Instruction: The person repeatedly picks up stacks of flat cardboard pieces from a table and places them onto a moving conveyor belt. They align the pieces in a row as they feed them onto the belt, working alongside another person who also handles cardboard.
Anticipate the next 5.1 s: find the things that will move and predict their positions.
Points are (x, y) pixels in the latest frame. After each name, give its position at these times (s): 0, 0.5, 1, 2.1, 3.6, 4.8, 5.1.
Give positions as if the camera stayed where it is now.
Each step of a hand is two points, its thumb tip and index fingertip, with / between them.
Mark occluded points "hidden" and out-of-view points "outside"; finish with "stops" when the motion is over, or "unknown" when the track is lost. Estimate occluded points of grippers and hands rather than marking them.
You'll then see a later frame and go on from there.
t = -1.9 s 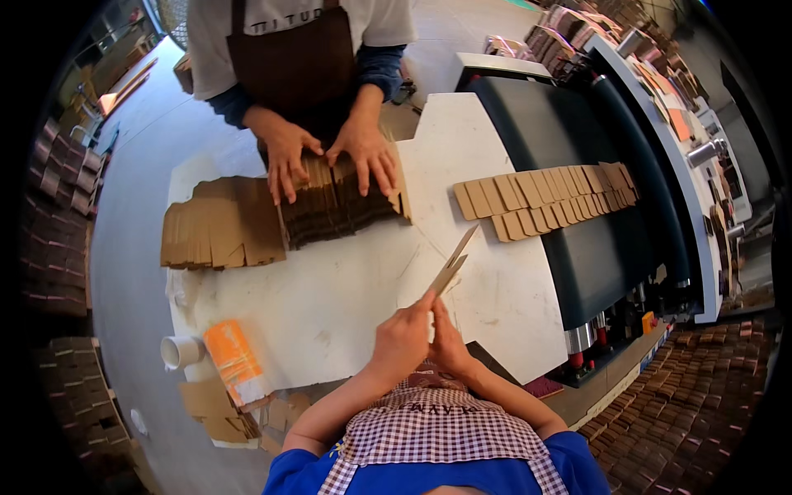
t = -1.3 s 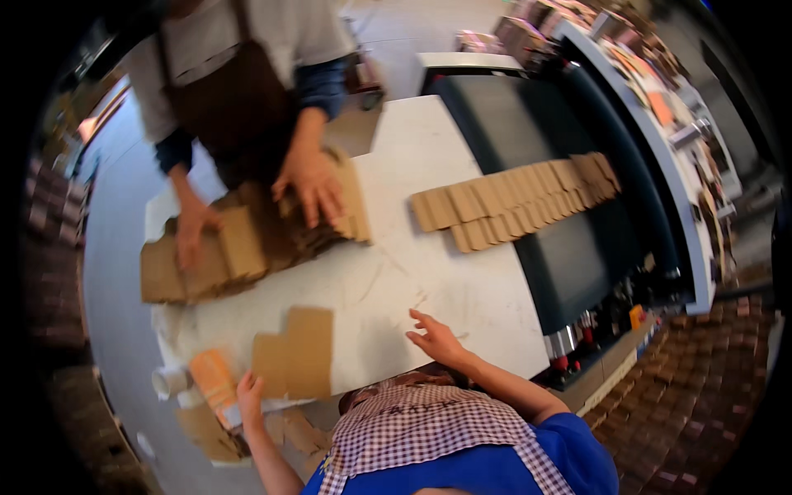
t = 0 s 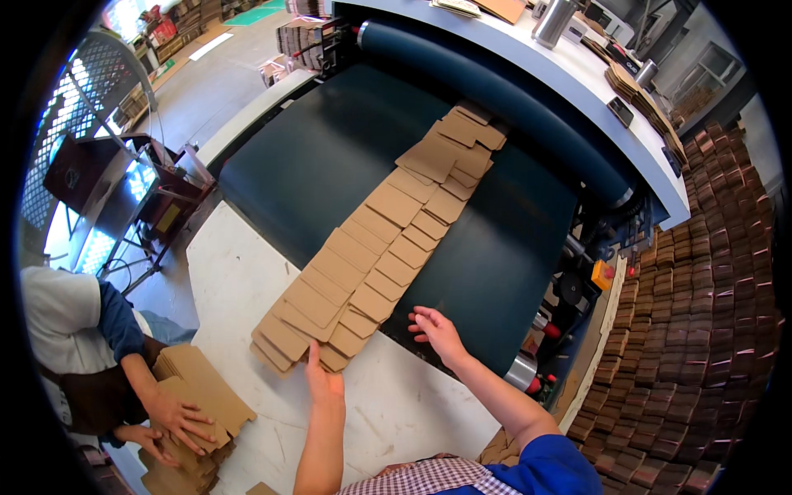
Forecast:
batch of folded cardboard blanks: (377, 247) (377, 236) (399, 211) (330, 420) (350, 480) outside outside
left hand: (312, 343)/(314, 331) (331, 333)/(318, 317) (368, 266)/(365, 256) (338, 451)/(301, 423) (330, 481)/(353, 450) outside outside
right hand: (419, 316)/(414, 308) (457, 210)/(461, 207) (458, 167)/(476, 159) (359, 396)/(361, 381) (365, 490)/(367, 449) outside outside

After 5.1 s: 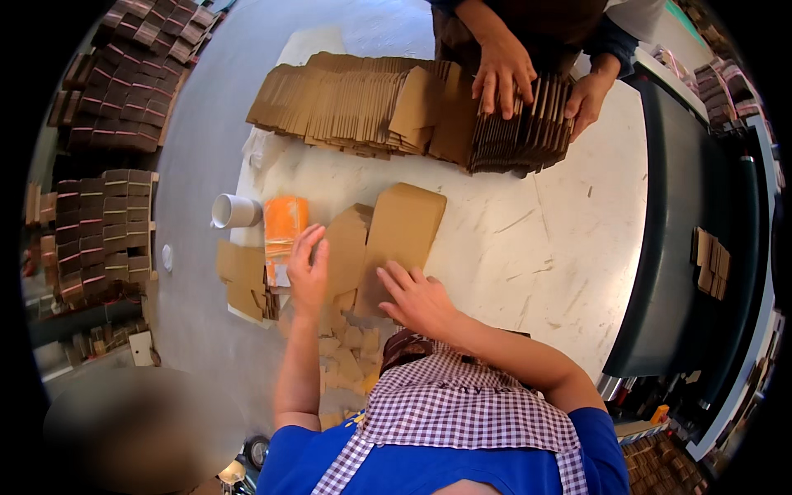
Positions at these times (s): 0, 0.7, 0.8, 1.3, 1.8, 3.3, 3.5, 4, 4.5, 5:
cardboard box blank with flaps: hidden (695, 254) (695, 254) (623, 249) (537, 254) (516, 237) (516, 237) (499, 242) (509, 260) (512, 257)
folded cardboard blank: hidden hidden hidden hidden hidden (522, 298) (523, 298) (538, 298) (600, 323) (597, 323)
left hand: (324, 243)/(321, 230) (539, 293)/(540, 289) (539, 288)/(539, 284) (583, 268)/(578, 257) (496, 244)/(494, 243) (490, 240)/(491, 239) (497, 251)/(495, 245) (481, 259)/(483, 252) (482, 260)/(485, 255) (495, 266)/(496, 262)
right hand: (387, 305)/(385, 269) (673, 278)/(683, 279) (681, 275)/(693, 276) (588, 288)/(595, 291) (559, 282)/(578, 263) (547, 298)/(557, 302) (553, 292)/(555, 307) (568, 283)/(572, 297) (595, 297)/(607, 283) (515, 269)/(523, 247)

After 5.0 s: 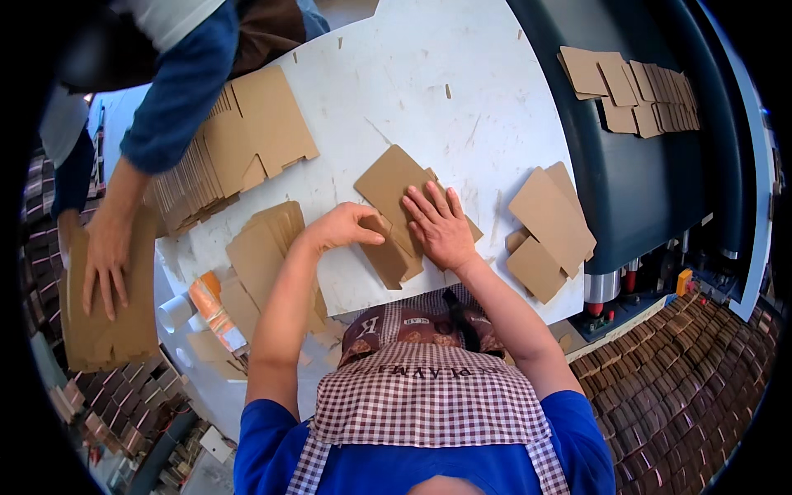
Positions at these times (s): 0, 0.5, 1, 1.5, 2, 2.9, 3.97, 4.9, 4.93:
cardboard box blank with flaps: (406, 213) (397, 214) (407, 218) (427, 218) (443, 211) (446, 209) (444, 209) (450, 217) (451, 219)
left hand: (379, 240)/(380, 234) (386, 293)/(325, 240) (403, 265)/(379, 232) (413, 258)/(393, 230) (417, 250)/(398, 226) (425, 256)/(420, 232) (423, 255)/(421, 233) (426, 256)/(394, 236) (429, 258)/(398, 236)
right hand: (413, 225)/(407, 198) (424, 269)/(423, 214) (441, 283)/(436, 231) (451, 283)/(458, 225) (450, 274)/(460, 224) (450, 276)/(461, 225) (450, 274)/(460, 226) (461, 239)/(481, 206) (463, 236)/(483, 204)

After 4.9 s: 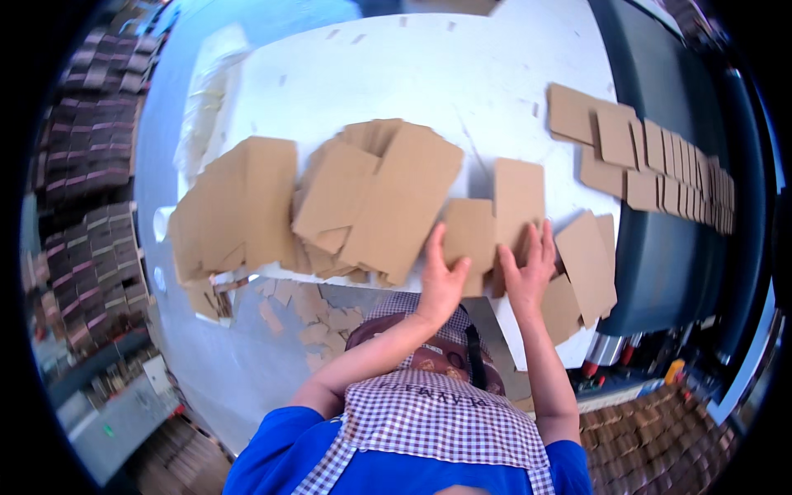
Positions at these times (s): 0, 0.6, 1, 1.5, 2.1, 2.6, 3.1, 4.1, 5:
batch of folded cardboard blanks: (374, 202) (370, 195) (381, 208) (443, 229) (469, 218) (465, 220) (465, 215) (496, 235) (429, 229)
cardboard box blank with flaps: (500, 229) (436, 221) (391, 216) (336, 211) (336, 211) (343, 216) (371, 233) (385, 221) (344, 187)
left hand: (464, 261)/(440, 228) (312, 232)/(301, 211) (318, 214)/(308, 210) (389, 250)/(380, 221) (406, 258)/(394, 215) (360, 266)/(341, 222) (384, 204)/(361, 177) (376, 200)/(363, 194) (401, 239)/(404, 184)
right hand: (502, 252)/(532, 227) (359, 228)/(402, 184) (376, 231)/(413, 186) (476, 207)/(474, 190) (440, 247)/(525, 187) (446, 244)/(523, 186) (440, 238)/(523, 184) (510, 268)/(583, 224) (410, 282)/(503, 213)

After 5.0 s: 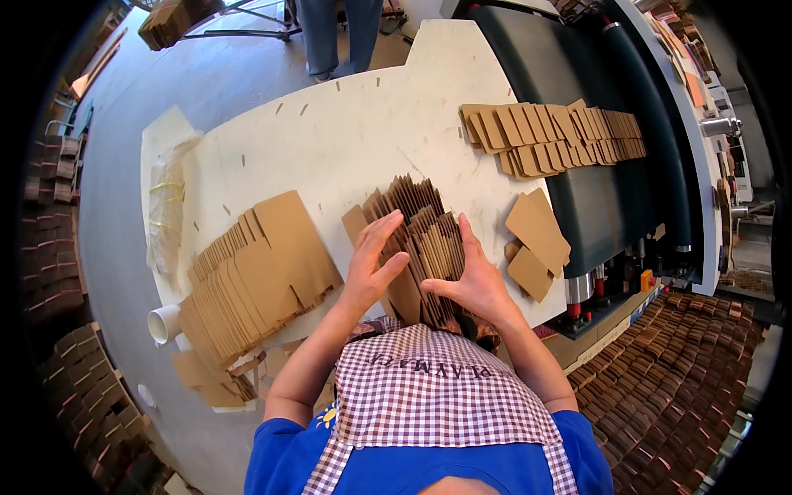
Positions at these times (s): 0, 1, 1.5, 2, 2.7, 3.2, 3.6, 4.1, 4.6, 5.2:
batch of folded cardboard blanks: (418, 247) (413, 251) (412, 252) (413, 250) (417, 249) (419, 249) (420, 248) (421, 248) (419, 249) (418, 230)
left hand: (409, 258)/(396, 219) (407, 251)/(393, 225) (403, 253)/(387, 240) (409, 251)/(392, 230) (423, 244)/(400, 218) (428, 249)/(401, 219) (435, 251)/(399, 219) (433, 251)/(397, 219) (397, 243)/(377, 218) (391, 261)/(381, 226)
right hand: (426, 286)/(470, 216) (417, 285)/(460, 217) (414, 285)/(457, 217) (415, 287)/(456, 216) (416, 287)/(455, 218) (417, 285)/(457, 218) (420, 284)/(459, 218) (423, 282)/(464, 216) (426, 277)/(461, 220) (435, 284)/(448, 210)

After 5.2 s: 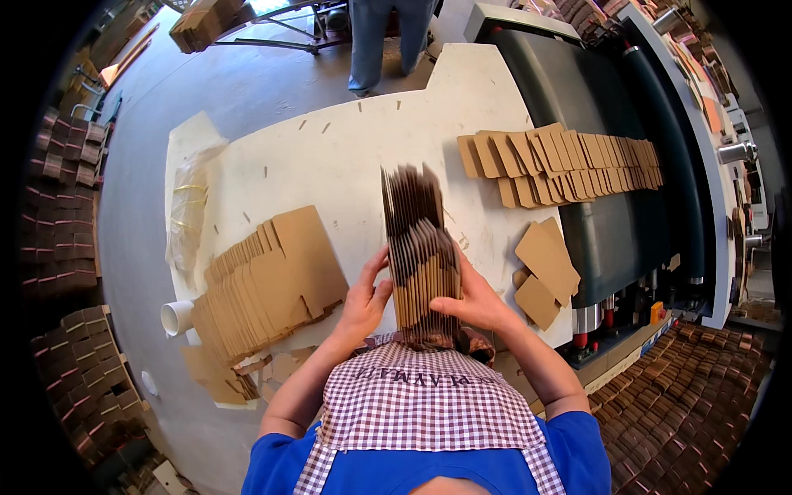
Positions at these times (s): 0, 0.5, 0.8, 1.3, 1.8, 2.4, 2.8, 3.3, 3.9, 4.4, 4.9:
batch of folded cardboard blanks: (421, 254) (416, 216) (385, 249) (293, 266) stops
folded cardboard blank: hidden hidden hidden hidden (569, 246) (569, 246) (522, 275) (476, 267) (337, 242) hidden hidden
folded cardboard blank: (543, 270) (543, 270) (543, 270) (543, 270) (537, 273) (517, 299) (538, 289) (464, 273) (332, 247) hidden hidden
left hand: (393, 281)/(386, 248) (374, 242)/(374, 217) (349, 246)/(362, 241) (224, 275)/(222, 262) (463, 292)/(461, 288) (487, 275)/(480, 277) (483, 272)/(472, 260) (445, 279)/(437, 265) (431, 233)/(419, 215) (499, 183)/(488, 176) (500, 182)/(495, 174)
right hand: (431, 306)/(450, 236) (416, 280)/(436, 221) (388, 248)/(402, 231) (309, 289)/(330, 252) (537, 267)/(562, 253) (539, 301)/(543, 304) (563, 311)/(560, 312) (482, 294)/(497, 278) (474, 254)/(473, 248) (569, 214)/(560, 216) (588, 202)/(584, 204)

